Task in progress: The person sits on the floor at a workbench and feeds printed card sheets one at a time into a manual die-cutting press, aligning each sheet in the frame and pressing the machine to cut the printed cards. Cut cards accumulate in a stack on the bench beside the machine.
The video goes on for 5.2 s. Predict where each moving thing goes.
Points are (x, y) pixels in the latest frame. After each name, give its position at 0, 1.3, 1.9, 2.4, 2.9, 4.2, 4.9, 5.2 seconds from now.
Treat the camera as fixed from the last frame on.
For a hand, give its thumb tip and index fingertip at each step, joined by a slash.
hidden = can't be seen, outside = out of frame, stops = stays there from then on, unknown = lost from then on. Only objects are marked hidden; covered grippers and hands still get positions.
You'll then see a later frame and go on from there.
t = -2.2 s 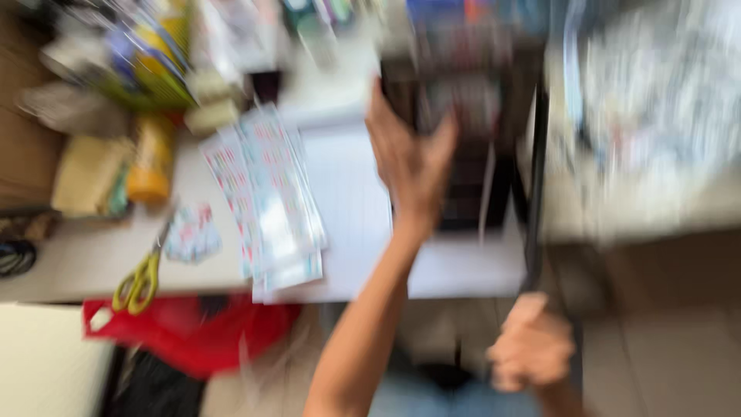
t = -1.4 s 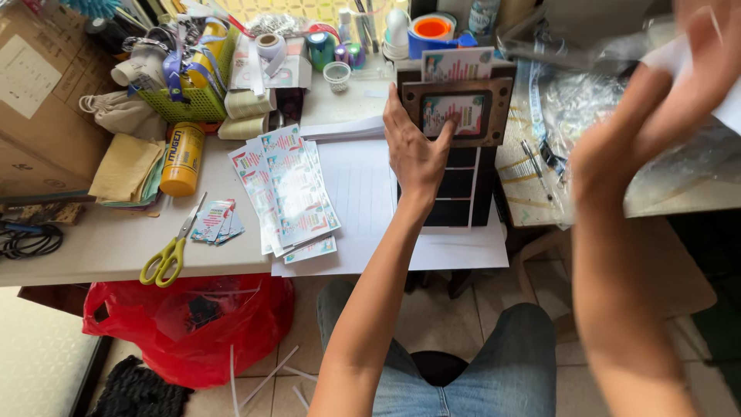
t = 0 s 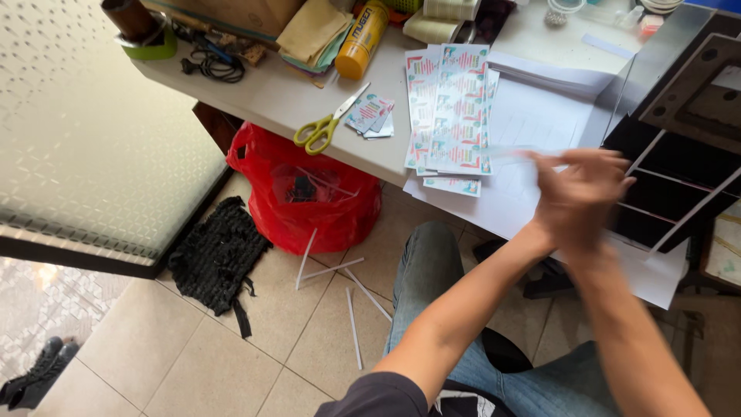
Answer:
card strip with punched-out windows: (685, 174) (647, 179) (639, 186) stops
cut printed card: (509, 159) (390, 140) stops
left hand: (618, 181)/(604, 173) (612, 188)/(602, 186) (633, 139)/(641, 134) (639, 136)/(642, 131) (635, 136)/(642, 134) (634, 144)/(637, 135) stops
right hand: (540, 168)/(537, 157) (668, 210)/(660, 204) (680, 205)/(671, 198) (690, 193)/(678, 189) (696, 189)/(683, 185) (704, 186)/(688, 183) stops

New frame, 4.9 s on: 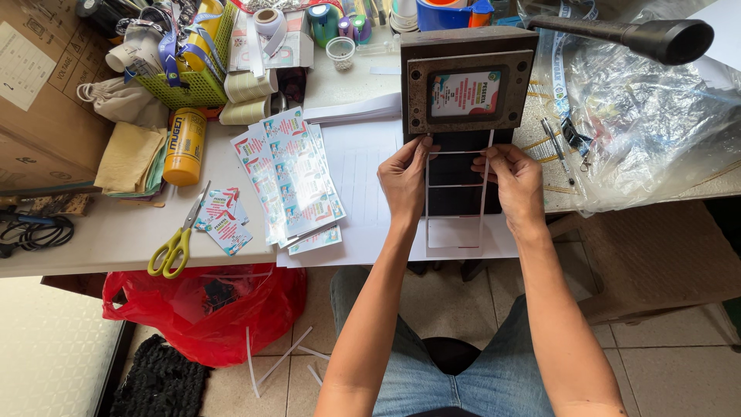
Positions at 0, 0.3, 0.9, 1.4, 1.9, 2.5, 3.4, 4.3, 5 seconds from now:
black press lever handle: (625, 34) (625, 34) (625, 34) (625, 34) (625, 34) (603, 14) outside (608, 24) (608, 24)
cut printed card: hidden hidden hidden hidden hidden hidden (464, 90) (458, 91) (354, 250)
left hand: (428, 141)/(429, 135) (427, 141)/(428, 134) (451, 107)/(381, 96) (458, 101)/(396, 81) (459, 101)/(398, 80) (457, 105)/(398, 82) (459, 97)/(397, 79) (434, 171)/(419, 171) (436, 171)/(434, 169)
right hand: (489, 150)/(481, 153) (490, 150)/(481, 152) (489, 150)/(481, 152) (489, 150)/(480, 152) (493, 152)/(483, 151) (630, 26)/(585, 62) outside (468, 107)/(480, 72) (362, 242)/(351, 234)

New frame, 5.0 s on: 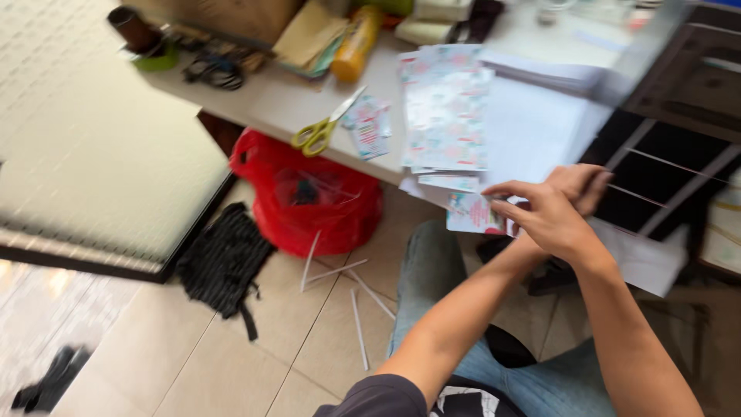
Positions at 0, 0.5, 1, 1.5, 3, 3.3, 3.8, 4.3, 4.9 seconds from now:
card strip with punched-out windows: (660, 185) (656, 178) (645, 193) (538, 302) (341, 199) stops
strip of five printed cards: (457, 108) (457, 108) (457, 108) (457, 108) (457, 108) (454, 112) (457, 111) (511, 266) (618, 160)
cut printed card: (475, 213) (374, 147) stops
left hand: (604, 174)/(599, 171) (607, 176)/(599, 176) (597, 185)/(599, 179) (501, 305)/(504, 294) (456, 198)/(455, 174) (433, 183)/(447, 168) (437, 179)/(444, 164) (501, 363)/(514, 370) (573, 212)/(577, 208)
right hand: (493, 209)/(483, 196) (428, 127)/(425, 108) (635, 319)/(629, 302) (565, 327)/(568, 300) (499, 349)/(494, 333) (491, 357)/(485, 340) (501, 352)/(494, 336) (541, 342)/(533, 309) (640, 276)/(633, 248)

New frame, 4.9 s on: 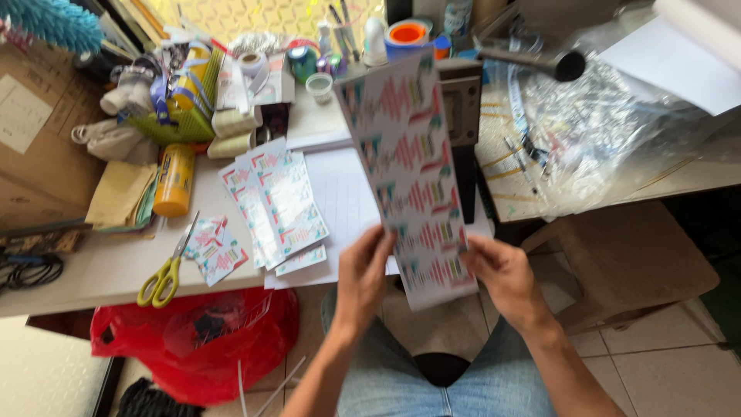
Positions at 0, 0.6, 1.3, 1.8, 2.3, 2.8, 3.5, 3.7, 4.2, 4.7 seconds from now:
strip of five printed cards: (408, 180) (429, 30) (428, 59) (435, 63) (436, 69) (438, 72) (438, 76) stops
left hand: (392, 235)/(398, 229) outside (396, 58)/(401, 47) (402, 65)/(405, 52) (401, 69)/(407, 57) (404, 72)/(407, 59) (405, 74)/(408, 61) (405, 76)/(407, 60) stops
right hand: (465, 254)/(454, 235) (451, 248)/(439, 244) (430, 180)/(450, 142) (431, 173)/(447, 137) (434, 172)/(446, 138) (437, 174)/(446, 139) (443, 171)/(448, 143) (443, 173)/(447, 144) (444, 176)/(447, 143) (446, 180)/(447, 142)

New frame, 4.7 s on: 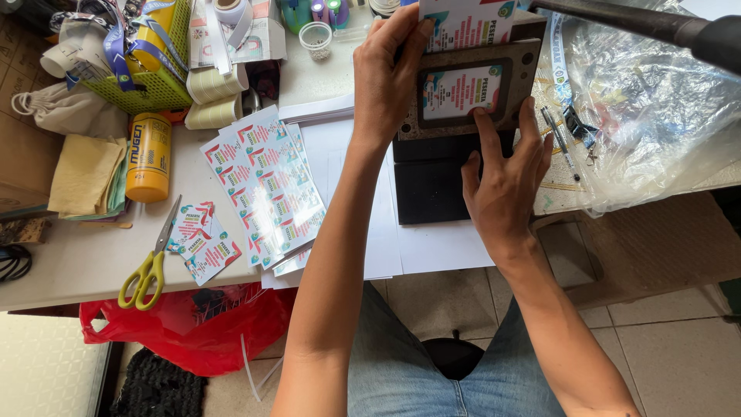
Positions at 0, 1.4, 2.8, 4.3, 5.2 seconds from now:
strip of five printed cards: (468, 29) (463, 26) (460, 4) outside outside
left hand: (430, 27)/(431, 6) (427, 27)/(430, 6) (420, 21)/outside (455, 92)/(379, 44) (455, 92)/(382, 41)

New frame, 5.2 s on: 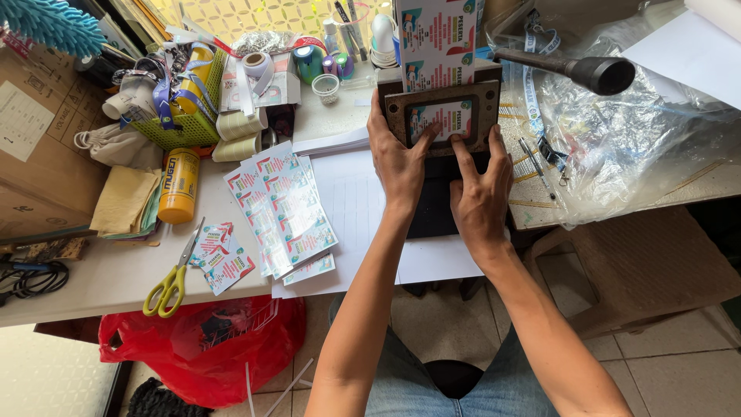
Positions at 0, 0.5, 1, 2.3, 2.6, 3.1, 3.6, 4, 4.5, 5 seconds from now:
right hand: (462, 178)/(456, 138) (462, 178)/(456, 138) (466, 178)/(458, 138) (465, 177)/(457, 139) (465, 177)/(455, 140) (467, 176)/(455, 140) (470, 176)/(453, 139) (488, 109)/(492, 98) (474, 62)/(473, 62) (473, 60)/(471, 64)

